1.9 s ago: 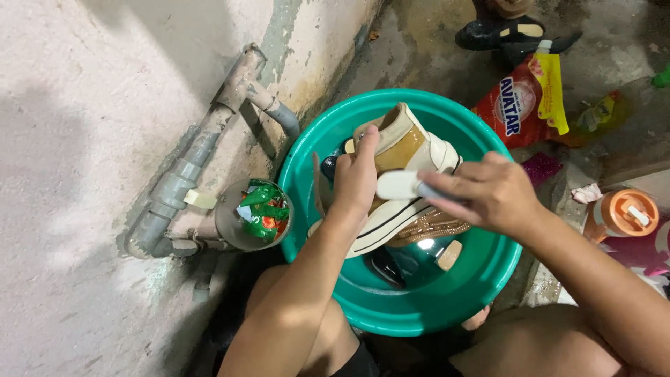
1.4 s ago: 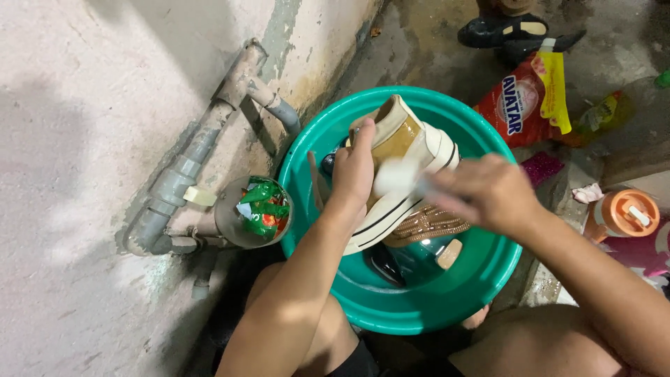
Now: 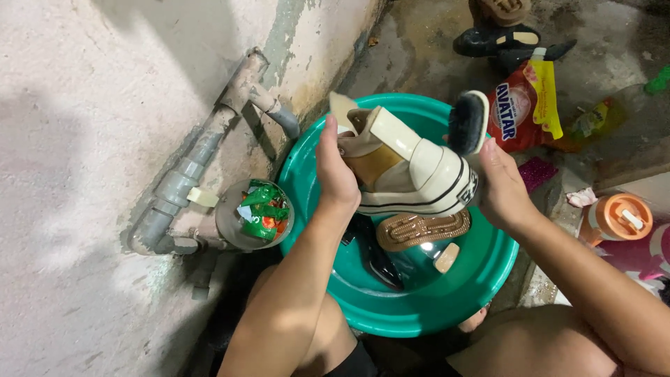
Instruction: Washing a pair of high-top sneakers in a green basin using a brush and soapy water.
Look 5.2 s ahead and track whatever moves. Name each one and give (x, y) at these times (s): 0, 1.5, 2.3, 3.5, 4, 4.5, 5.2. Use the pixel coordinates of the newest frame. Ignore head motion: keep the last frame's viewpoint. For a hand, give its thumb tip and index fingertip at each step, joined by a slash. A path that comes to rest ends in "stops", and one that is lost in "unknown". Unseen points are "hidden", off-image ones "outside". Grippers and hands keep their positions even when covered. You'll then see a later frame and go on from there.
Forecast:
tan high-top sneaker: (403, 168) (349, 178) (341, 188) (392, 156) (403, 163) (414, 161) (432, 174)
white-handled scrub brush: (471, 141) (431, 187) (461, 136) (476, 122) (471, 129) (480, 128) (509, 131)
left hand: (330, 116)/(350, 128) (284, 106)/(293, 152) (273, 113)/(289, 138) (343, 87)/(355, 120) (393, 111)/(399, 126) (400, 120)/(413, 134) (362, 121)/(403, 147)
right hand: (492, 140)/(449, 135) (426, 204)/(445, 189) (485, 141)/(475, 138) (486, 134)/(467, 141) (476, 137)/(461, 140) (484, 137)/(470, 133) (468, 173)/(476, 161)

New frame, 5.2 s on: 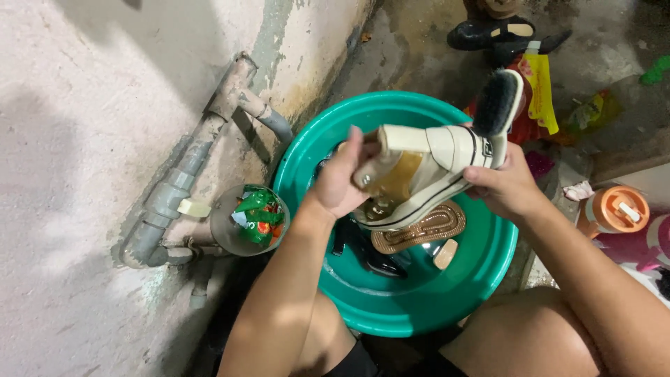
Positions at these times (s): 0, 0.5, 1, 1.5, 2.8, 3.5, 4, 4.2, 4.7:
tan high-top sneaker: (421, 173) (429, 175) (398, 126) (389, 131) (414, 160) (471, 135) (449, 140) (435, 152) (403, 172)
white-handled scrub brush: (498, 126) (502, 156) (476, 157) (448, 151) (433, 136) (474, 123) (505, 114) (482, 118) (450, 112)
left hand: (347, 120)/(390, 146) (403, 167)/(412, 165) (422, 186)/(430, 172) (422, 186)/(417, 197) (415, 214)/(406, 232) (442, 213)/(436, 217) (411, 143)/(437, 151) (402, 131)/(434, 150) (419, 165)/(405, 161)
right hand: (458, 170)/(467, 157) (457, 207)/(461, 141) (485, 170)/(485, 142) (457, 165)/(446, 138) (435, 147)/(431, 123) (510, 113)/(477, 121) (473, 144)/(477, 135) (442, 170)/(456, 142) (428, 144)/(441, 132)

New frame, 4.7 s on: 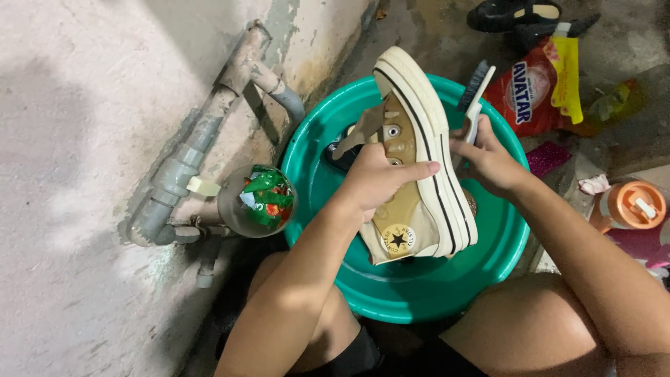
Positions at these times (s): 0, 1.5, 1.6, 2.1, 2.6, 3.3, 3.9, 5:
tan high-top sneaker: (421, 168) (400, 159) (401, 159) (406, 163) (401, 168) (402, 181) (415, 181) (399, 150)
white-handled scrub brush: (472, 107) (442, 163) (449, 144) (484, 119) (442, 175) (454, 158) (487, 140) (448, 144)
left hand: (442, 162)/(425, 157) (410, 125)/(399, 138) (417, 123)/(405, 139) (407, 129)/(416, 145) (406, 124)/(412, 155) (409, 130)/(421, 146) (408, 132)/(421, 169) (376, 116)/(370, 152)
right hand: (447, 140)/(461, 128) (448, 170)/(444, 162) (477, 151)/(469, 142) (492, 165)/(488, 135) (460, 196)/(456, 175) (467, 181)/(471, 154) (490, 165)/(498, 142) (460, 154)/(452, 153)

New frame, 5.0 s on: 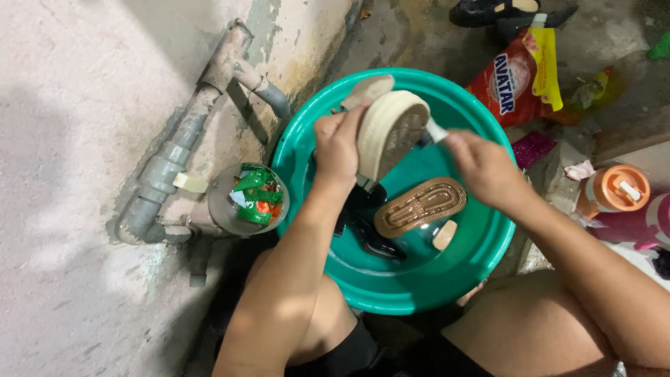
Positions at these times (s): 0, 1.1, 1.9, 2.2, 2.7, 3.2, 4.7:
tan high-top sneaker: (387, 136) (377, 138) (418, 145) (429, 144) (427, 150) (423, 151) (429, 154)
white-handled scrub brush: (438, 132) (422, 169) (497, 111) (507, 105) (491, 117) hidden (471, 160)
left hand: (363, 103)/(359, 138) (336, 95)/(348, 119) (402, 119)/(400, 114) (426, 138)/(417, 124) (398, 102)/(409, 113) (401, 112)/(418, 116) (407, 121)/(438, 119)
right hand: (449, 141)/(442, 141) (422, 185)/(420, 173) (490, 116)/(487, 116) (498, 114)/(498, 113) (482, 129)/(485, 126) (436, 168)/(435, 164) (501, 184)/(483, 154)

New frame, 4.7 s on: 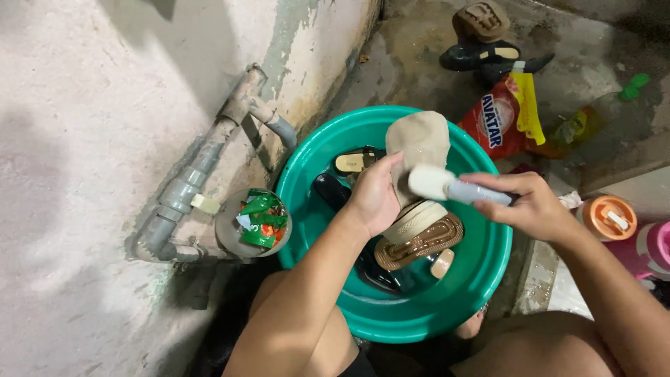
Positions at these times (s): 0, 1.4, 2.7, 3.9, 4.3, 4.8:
tan high-top sneaker: (419, 183) (416, 197) (395, 170) (381, 168) (370, 167) (381, 173)
white-handled scrub brush: (455, 188) (442, 179) (434, 161) (428, 210) (401, 245) (451, 129)
left hand: (398, 155)/(424, 154) (397, 152)/(420, 156) (355, 131)/(392, 125) (348, 127)/(352, 132) (332, 133)/(338, 136) (352, 134)/(355, 142)
right hand: (482, 210)/(465, 183) (459, 193)/(458, 173) (399, 211)/(437, 185) (435, 224)/(445, 214) (404, 245)/(407, 239) (449, 168)/(464, 140)

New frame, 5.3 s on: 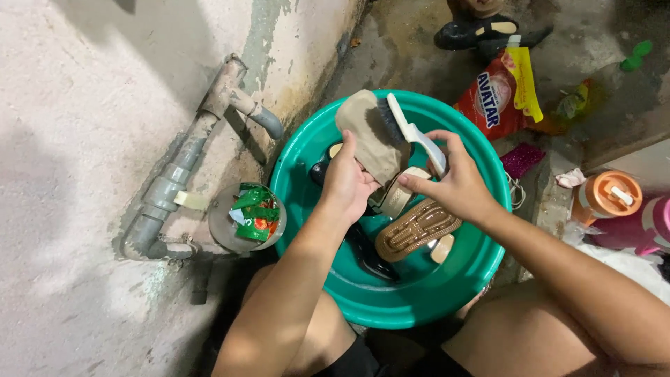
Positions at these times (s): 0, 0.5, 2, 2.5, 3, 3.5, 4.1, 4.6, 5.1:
tan high-top sneaker: (385, 162) (379, 157) (386, 172) (397, 172) (408, 153) (417, 145) (418, 158) (427, 159) (429, 156)
white-handled scrub brush: (412, 133) (406, 173) (403, 135) (454, 115) (475, 96) (487, 83) (460, 95) (470, 95) (475, 90)
left hand: (343, 124)/(371, 132) (332, 127)/(365, 135) (364, 133)/(372, 139) (380, 150)/(392, 170) (407, 175)/(381, 142) (402, 208)/(389, 179) (594, 307)/(563, 281) unknown
right hand: (398, 182)/(427, 137) (426, 169)/(414, 161) (426, 137)/(420, 149) (416, 160)/(439, 152) (417, 136)/(454, 135) (433, 125)/(463, 128) (435, 135)/(452, 131) (436, 133)/(460, 131) (442, 131)/(465, 127)

